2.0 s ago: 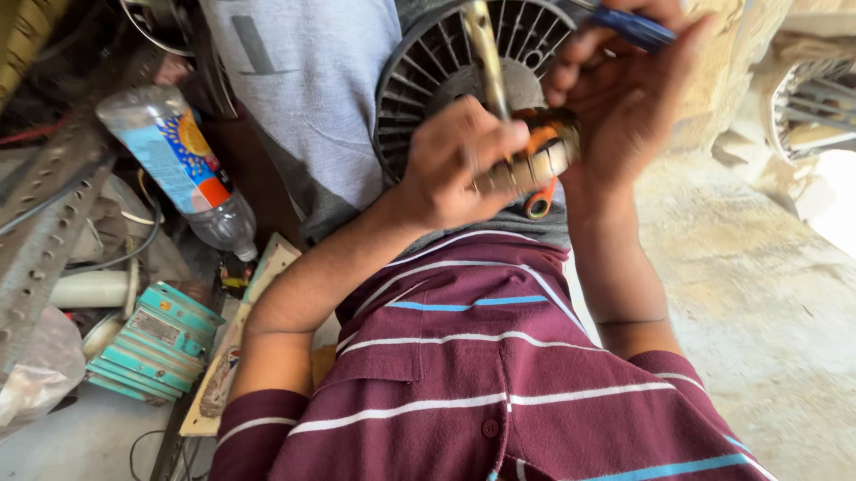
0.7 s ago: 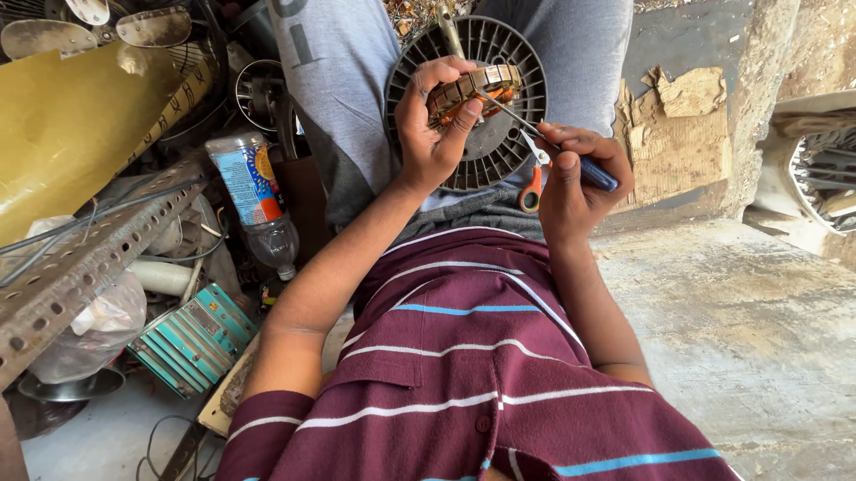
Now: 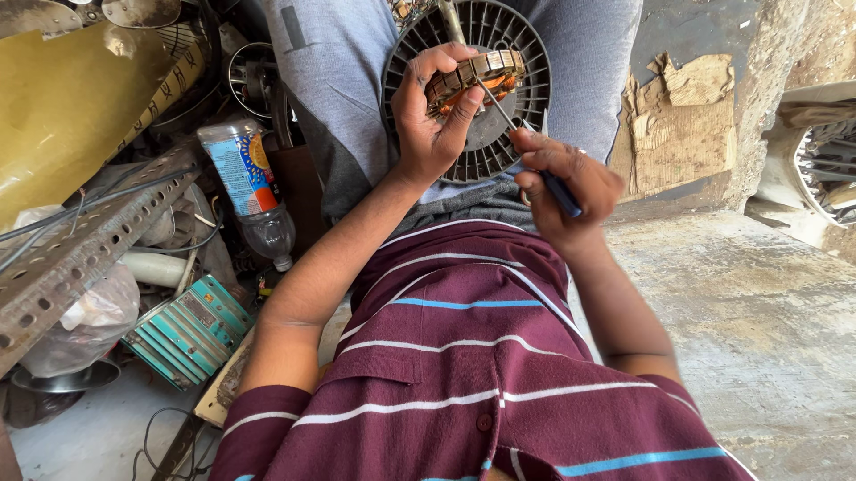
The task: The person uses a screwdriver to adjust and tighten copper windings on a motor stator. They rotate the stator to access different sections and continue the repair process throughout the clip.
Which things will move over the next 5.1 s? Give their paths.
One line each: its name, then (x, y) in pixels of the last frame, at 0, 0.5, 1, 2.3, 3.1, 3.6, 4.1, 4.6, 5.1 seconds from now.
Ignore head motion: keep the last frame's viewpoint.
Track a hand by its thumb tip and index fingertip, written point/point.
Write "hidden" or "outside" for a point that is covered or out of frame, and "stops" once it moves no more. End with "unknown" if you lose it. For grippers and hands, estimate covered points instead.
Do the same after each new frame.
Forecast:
motor stator with copper windings and shaft: (473, 80) (471, 79) (467, 78) (468, 42) (469, 81) (475, 74) (480, 72) (492, 98) (487, 115)
blue-handled screwdriver: (530, 150) (554, 104) (529, 82) (530, 83) (435, 24) (574, 115) (664, 111) (603, 85) (569, 84)
left hand: (479, 93)/(458, 66) (473, 86)/(452, 59) (473, 84)/(448, 57) (496, 79)/(489, 49) (502, 98)/(489, 75) (494, 85)/(471, 55) (483, 91)/(456, 56) (500, 134)/(475, 116) (478, 134)/(465, 137)
right hand: (513, 166)/(529, 155) (514, 112)/(525, 93) (499, 104)/(529, 90) (471, 91)/(488, 79) (404, 7)/(458, 48) (855, 184)/(661, 156) (819, 123)/(625, 134) (775, 6)/(647, 90) outside/(621, 67)

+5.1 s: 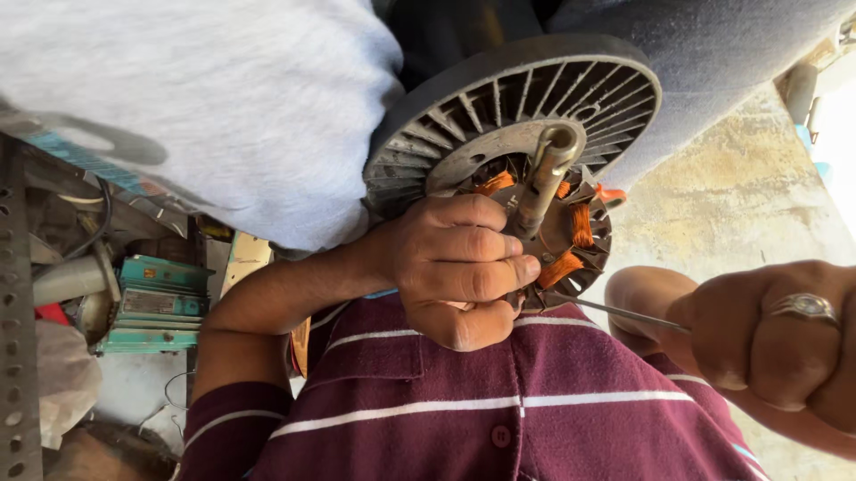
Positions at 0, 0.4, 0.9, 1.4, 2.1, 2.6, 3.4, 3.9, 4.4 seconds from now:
motor stator with copper windings and shaft: (532, 234) (536, 228) (525, 222) (524, 230) (541, 238) (546, 226) (567, 246) (521, 275) (545, 249)
blue-handled screwdriver: (675, 327) (659, 328) (581, 351) (566, 360) (663, 320) (641, 271) outside (823, 304) (704, 251)
left hand: (516, 281)/(500, 308) (518, 277)/(502, 305) (520, 270)/(506, 290) (530, 285)/(508, 284) (523, 289)/(516, 304) (525, 279)/(521, 292) (528, 335)/(535, 275) (517, 287)/(492, 284) (526, 279)/(528, 367)
right hand: outside/(758, 381) (837, 447)/(758, 389) (568, 469)/outside outside (847, 431)/(826, 389) (835, 299)/(817, 295) outside outside outside/(822, 324)

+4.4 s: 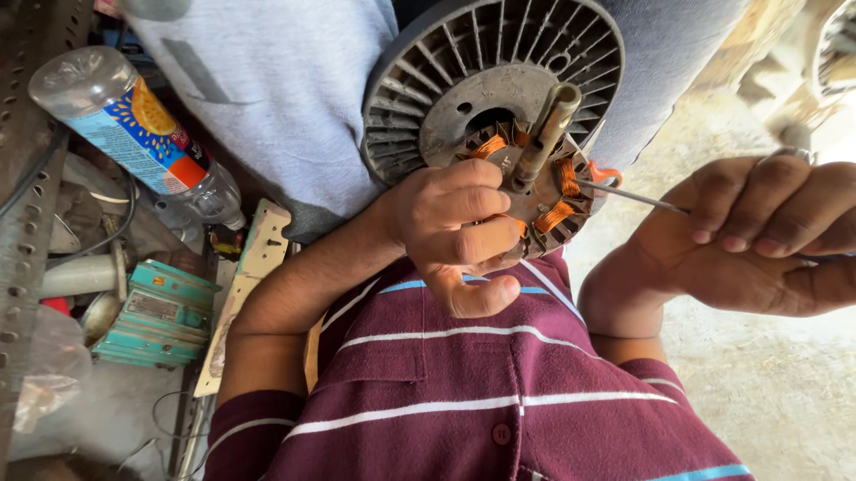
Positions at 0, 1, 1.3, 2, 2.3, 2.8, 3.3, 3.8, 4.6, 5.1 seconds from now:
motor stator with copper windings and shaft: (524, 190) (550, 238) (545, 221) (558, 219) (553, 198) (543, 192) (551, 210) (546, 213) hidden hidden
blue-handled screwdriver: (682, 210) (703, 267) (655, 327) (561, 307) (537, 281) (509, 304) (523, 286) (538, 356) (539, 317) hidden
left hand: (513, 228)/(515, 293) (551, 261)/(543, 223) (552, 234)/(535, 195) (562, 223)/(557, 205) (554, 200)/(545, 175) (543, 192)/(533, 170) (554, 219)/(544, 192) (551, 240)/(531, 205) (577, 225)/(542, 192) (461, 40)/outside
right hand: outside/(801, 259) (709, 334)/(702, 194) (653, 348)/(649, 297) (552, 302)/(558, 319) (512, 304)/(528, 302) (481, 309)/(507, 316) (497, 301)/(517, 314) (501, 339)/(530, 340) (519, 319)/(536, 311) outside/(486, 456)

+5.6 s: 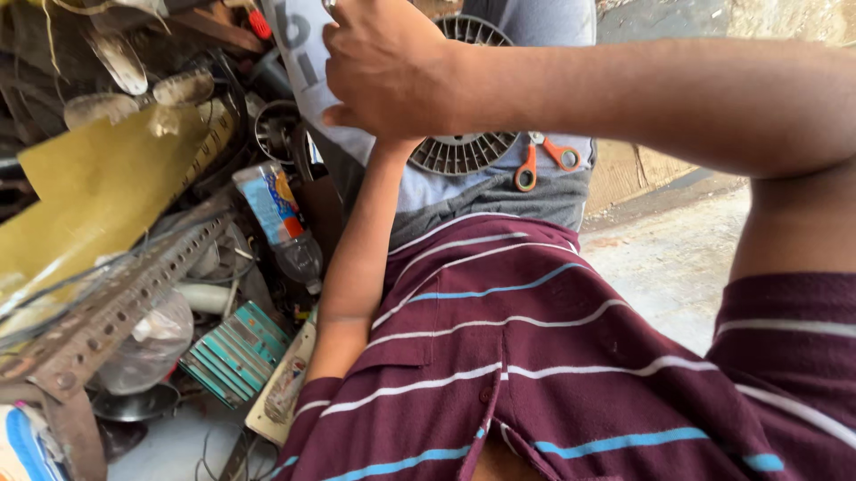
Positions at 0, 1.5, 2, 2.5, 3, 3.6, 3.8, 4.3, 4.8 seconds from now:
motor stator with copper windings and shaft: hidden hidden (452, 85) (439, 75) (438, 88) (420, 56) (432, 58) (449, 57) (454, 61)
blue-handled screwdriver: hidden hidden (585, 10) (600, 54) (540, 21) (548, 85) (524, 136) (496, 136) (479, 138)
left hand: (447, 102)/(431, 71) (442, 86)/(420, 80) (473, 86)/(438, 61) (464, 91)/(440, 42) (459, 112)/(423, 54) (445, 82)/(411, 26) (455, 88)/(416, 32) (465, 72)/(429, 25) (460, 68)/(432, 27)
right hand: (300, 140)/(336, 90) (406, 88)/(398, 75) (547, 38)/outside (619, 44)/(626, 48) (554, 5)/(544, 15) (572, 93)/(562, 51) (515, 144)/(538, 131) (484, 143)/(502, 137) (462, 125)/(486, 132)

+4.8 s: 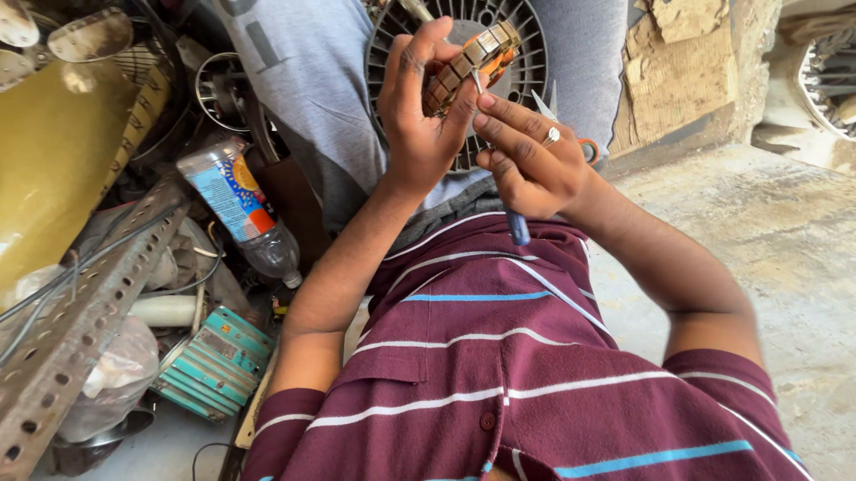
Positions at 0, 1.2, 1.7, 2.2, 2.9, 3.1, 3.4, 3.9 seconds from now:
motor stator with copper windings and shaft: (472, 67) (455, 108) (461, 108) (471, 85) (470, 81) (470, 82) (448, 89) (453, 77)
blue-handled screwdriver: (500, 160) (452, 32) hidden hidden hidden hidden (468, 29) (586, 60)
left hand: (477, 74)/(446, 24) (466, 60)/(441, 30) (470, 57)/(456, 60) (481, 50)/(461, 54) (474, 50)/(466, 52) (474, 47)/(465, 40) (481, 69)/(454, 35) (471, 77)/(441, 57)
right hand: (479, 143)/(509, 155) (465, 58)/(462, 38) unknown

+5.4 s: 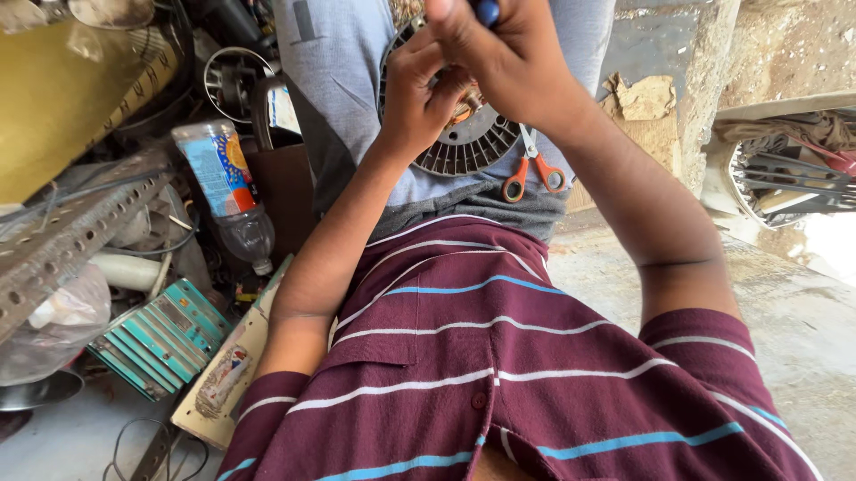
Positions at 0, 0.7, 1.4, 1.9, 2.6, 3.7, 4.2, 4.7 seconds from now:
motor stator with copper windings and shaft: (464, 102) (470, 105) (458, 80) (471, 77) (457, 79) (448, 87) (452, 85) (457, 89)
blue-handled screwdriver: (484, 13) outside outside (550, 69) (497, 45) (493, 89) (457, 59) (507, 12)
left hand: (483, 65)/(476, 60) (485, 81)/(465, 78) (463, 82)/(445, 75) (476, 104)/(465, 80) (476, 88)/(468, 81) (465, 98)/(458, 90) (468, 104)/(463, 83) (483, 110)/(468, 82)
right hand: (439, 6)/(442, 33) (428, 7)/(440, 48) outside/(652, 13) (607, 36)/(588, 82) (474, 37)/(516, 59) (480, 80)/(510, 99) (429, 53)/(466, 71) (489, 9)/(512, 25)

